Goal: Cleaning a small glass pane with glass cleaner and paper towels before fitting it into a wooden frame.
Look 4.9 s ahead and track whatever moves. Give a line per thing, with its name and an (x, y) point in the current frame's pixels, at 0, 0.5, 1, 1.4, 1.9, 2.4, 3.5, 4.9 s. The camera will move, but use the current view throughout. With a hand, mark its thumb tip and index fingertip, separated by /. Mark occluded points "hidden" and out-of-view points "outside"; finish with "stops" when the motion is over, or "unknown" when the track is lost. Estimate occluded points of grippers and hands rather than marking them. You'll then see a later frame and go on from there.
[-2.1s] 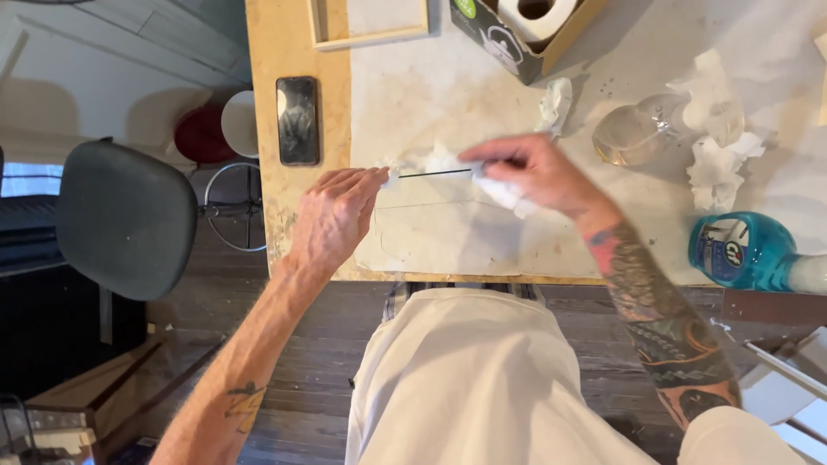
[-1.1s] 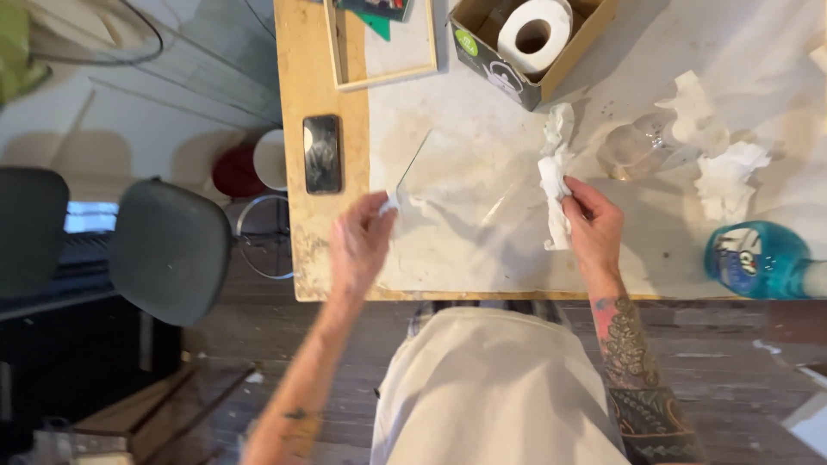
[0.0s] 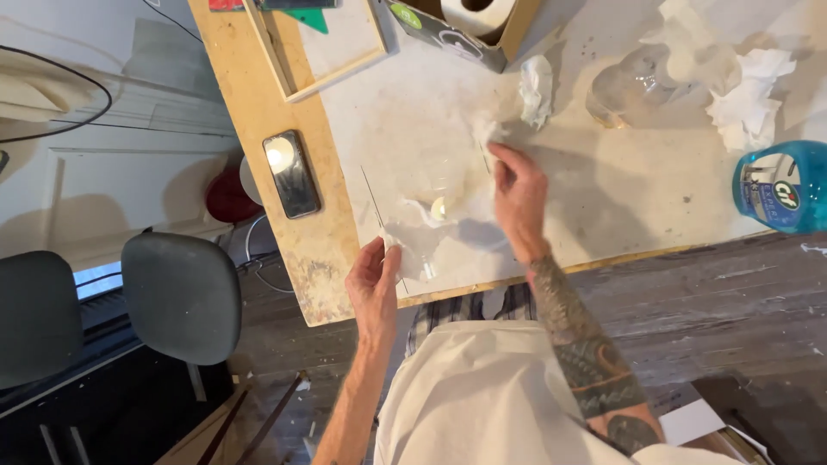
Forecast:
white paper towel with a trailing end: (406, 240) (408, 245) (409, 247) (405, 247) (402, 244) (402, 246) (414, 235) (409, 219)
long crumpled white paper towel: (490, 139) (489, 174) (500, 205) (559, 206) (633, 184) stops
blue Cif spray bottle: (783, 187) (783, 187) (783, 187) (783, 187) (783, 187) (731, 221) (648, 277) (753, 172)
left hand: (394, 256)/(387, 246) (367, 259)/(386, 241) (328, 247)/(378, 244) (347, 251)/(375, 250) (358, 259)/(374, 245) (373, 252)/(384, 239) (390, 253)/(389, 236) (381, 229)/(393, 212)
right hand: (484, 173)/(475, 154) (492, 208)/(482, 189) (499, 236)/(489, 223) (568, 237)/(558, 220) outside (689, 264)/(691, 215) (605, 298)/(605, 287) unknown

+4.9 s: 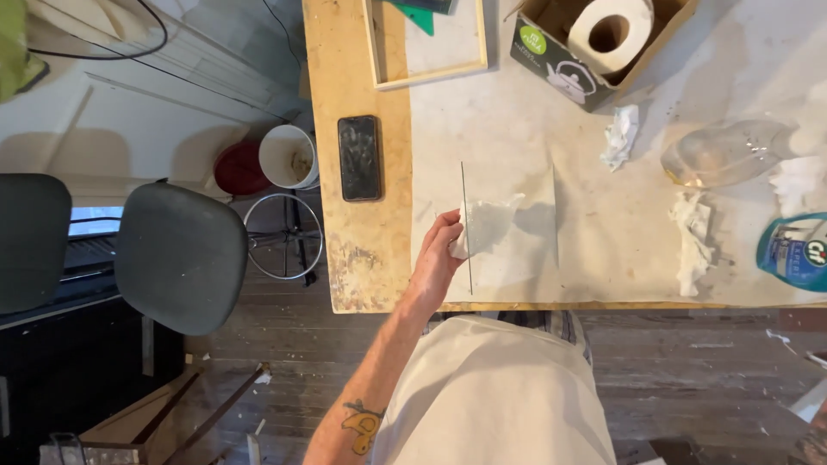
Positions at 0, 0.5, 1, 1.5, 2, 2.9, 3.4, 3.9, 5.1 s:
white paper towel with a trailing end: (485, 227) (476, 231) (469, 226) (472, 222) (445, 245) (470, 235) (472, 235) (471, 235) (444, 249)
small damp bluish paper towel wad: (620, 136) (615, 139) (558, 182) (391, 201) (448, 209) (549, 243) (555, 244) (558, 248) (442, 198)
left hand: (458, 231)/(468, 217) (447, 232)/(458, 224) (437, 230)/(449, 220) (417, 228)/(452, 218) (408, 224)/(449, 220) (401, 213)/(444, 228) (405, 209)/(447, 223) (399, 208)/(446, 225) (390, 215)/(449, 225)

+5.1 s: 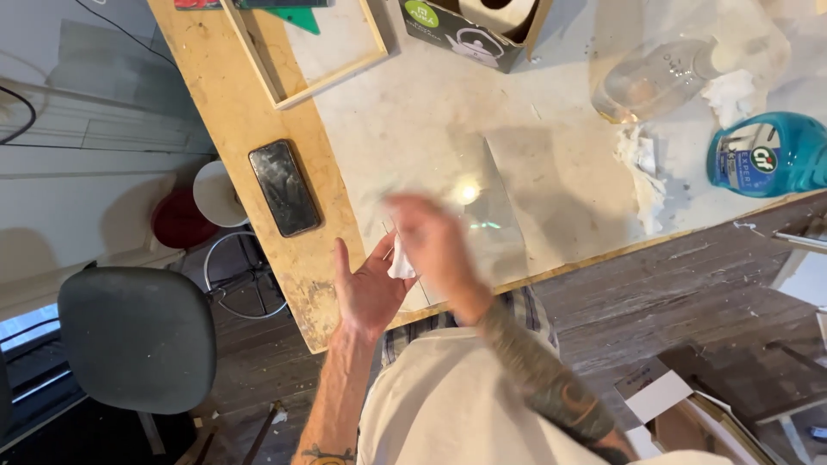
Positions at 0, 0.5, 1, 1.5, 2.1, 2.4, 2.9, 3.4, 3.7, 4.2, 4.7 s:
small clear glass pane: (455, 217) (449, 214) (433, 248) (414, 241) (452, 222) (460, 221) (448, 219) stops
white paper towel with a trailing end: (402, 258) (402, 260) (405, 252) (396, 247) (416, 232) (419, 236) (415, 236) (406, 245) stops
small damp bluish paper towel wad: (385, 201) (377, 199) (465, 84) stops
black smartphone: (284, 187) (284, 187) (284, 187) (248, 126) (221, 65) stops
broad crumpled white paper towel: (730, 96) (730, 96) (730, 96) (730, 96) (730, 96) (727, 57) (489, 155) (478, 148) (436, 178) (412, 182) (488, 151)
left hand: (331, 240)/(399, 231) (334, 247)/(400, 237) (345, 251)/(404, 235) (340, 249)/(399, 236) (333, 232)/(392, 223) (343, 236)/(395, 224) (362, 251)/(386, 237) (393, 263)/(385, 240) stops
right hand: (397, 218)/(386, 202) (371, 211)/(358, 196) (296, 240)/(217, 193) (245, 185)/(228, 188) (634, 176)/(636, 163) (683, 71)/(716, 39) (485, 158)/(494, 142) (475, 167)/(473, 150) (430, 187)/(424, 174) (412, 199)/(401, 186) (481, 174)/(479, 160)

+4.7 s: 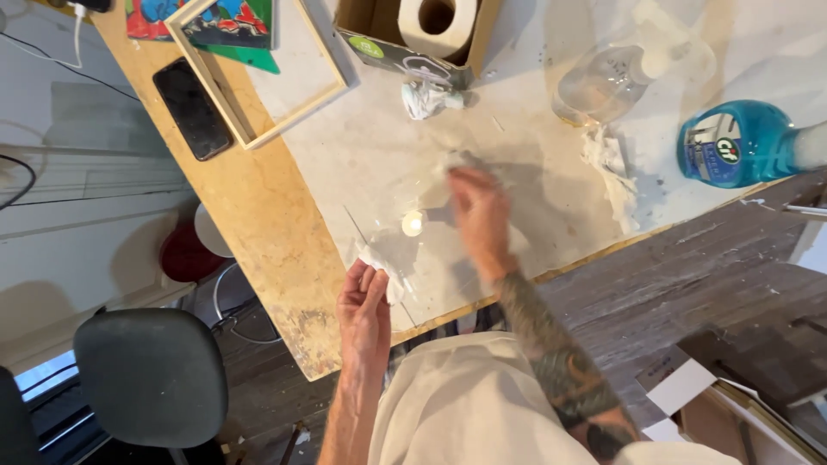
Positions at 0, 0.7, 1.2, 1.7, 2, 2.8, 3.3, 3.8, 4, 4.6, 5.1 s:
broad crumpled white paper towel: (455, 165) (402, 211) (358, 209) (433, 236) (415, 264) (435, 267) (471, 248) (491, 223) (478, 186) (453, 170) (364, 220)
right hand: (451, 188)/(448, 175) (400, 224)/(392, 218) (365, 239)/(348, 227) (434, 247)/(423, 237) (411, 284)/(400, 277) (436, 278)/(426, 280) (461, 260)/(460, 260) (486, 238)/(480, 234) (476, 207)/(466, 198) (460, 189)/(456, 183) (388, 231)/(371, 229)

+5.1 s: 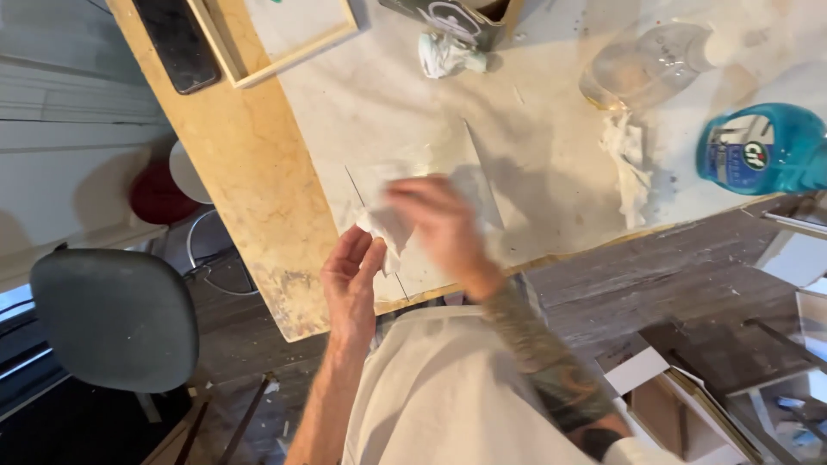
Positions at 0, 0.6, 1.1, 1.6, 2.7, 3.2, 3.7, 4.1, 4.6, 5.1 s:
broad crumpled white paper towel: (384, 191) (416, 253) (442, 233) (479, 170) (406, 146) (417, 145) (399, 211) (463, 241) (413, 267) (505, 237)
left hand: (384, 243)/(372, 220) (379, 247)/(369, 228) (385, 243)/(378, 226) (387, 243)/(379, 235) (384, 236)/(385, 227) (386, 236)/(387, 230) (369, 239)/(379, 230) (371, 240)/(374, 227) (386, 229)/(374, 227) (393, 222)/(382, 222)
right hand: (400, 203)/(383, 199) (422, 265)/(408, 258) (446, 237)/(445, 242) (489, 193)/(480, 184) (415, 166)/(398, 156) (433, 161)/(414, 148) (405, 231)/(392, 233) (470, 250)/(466, 259) (417, 283)/(417, 291) (516, 249)/(506, 239)

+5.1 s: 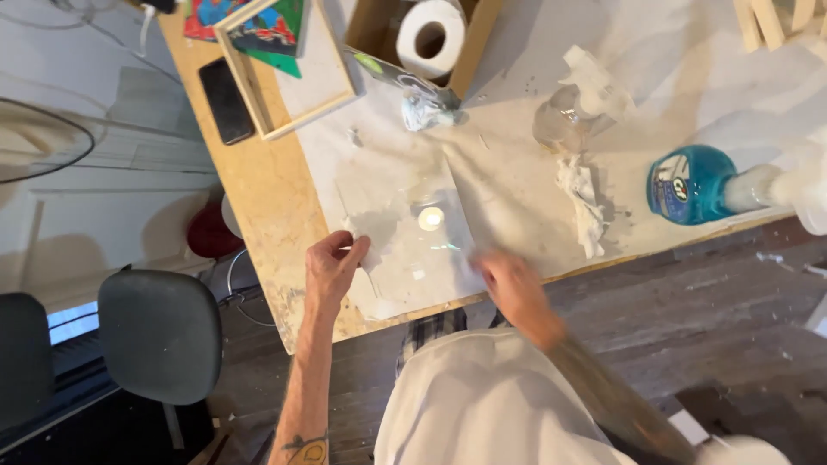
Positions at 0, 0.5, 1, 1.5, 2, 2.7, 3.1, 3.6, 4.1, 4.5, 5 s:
small clear glass pane: (407, 226) (252, 285) (120, 401) (75, 430) outside outside (241, 322) (417, 269) (409, 232) (384, 253) (363, 245)
white paper towel with a trailing end: (366, 235) (215, 322) (98, 460) outside outside outside (173, 383) (421, 273) (416, 228) (378, 249) (366, 238)
broad crumpled white paper towel: (476, 264) (515, 220) (508, 189) (504, 193) (501, 192) (455, 217) (513, 210) (522, 215) stops
left hand: (368, 241)/(361, 242) (226, 361)/(224, 358) outside outside outside outside (191, 429)/(189, 430) (409, 277)/(397, 277) (398, 243)/(403, 239) (404, 280)/(366, 230) (353, 249)/(343, 227)
right hand: (485, 274)/(476, 265) (531, 232)/(518, 227) (525, 201)/(510, 196) (520, 202)/(505, 197) (516, 199)/(503, 199) (477, 230)/(457, 222) (522, 226)/(509, 217) (520, 252)/(521, 228) (430, 236)/(433, 228) (385, 281)/(379, 242) (388, 293)/(395, 199)

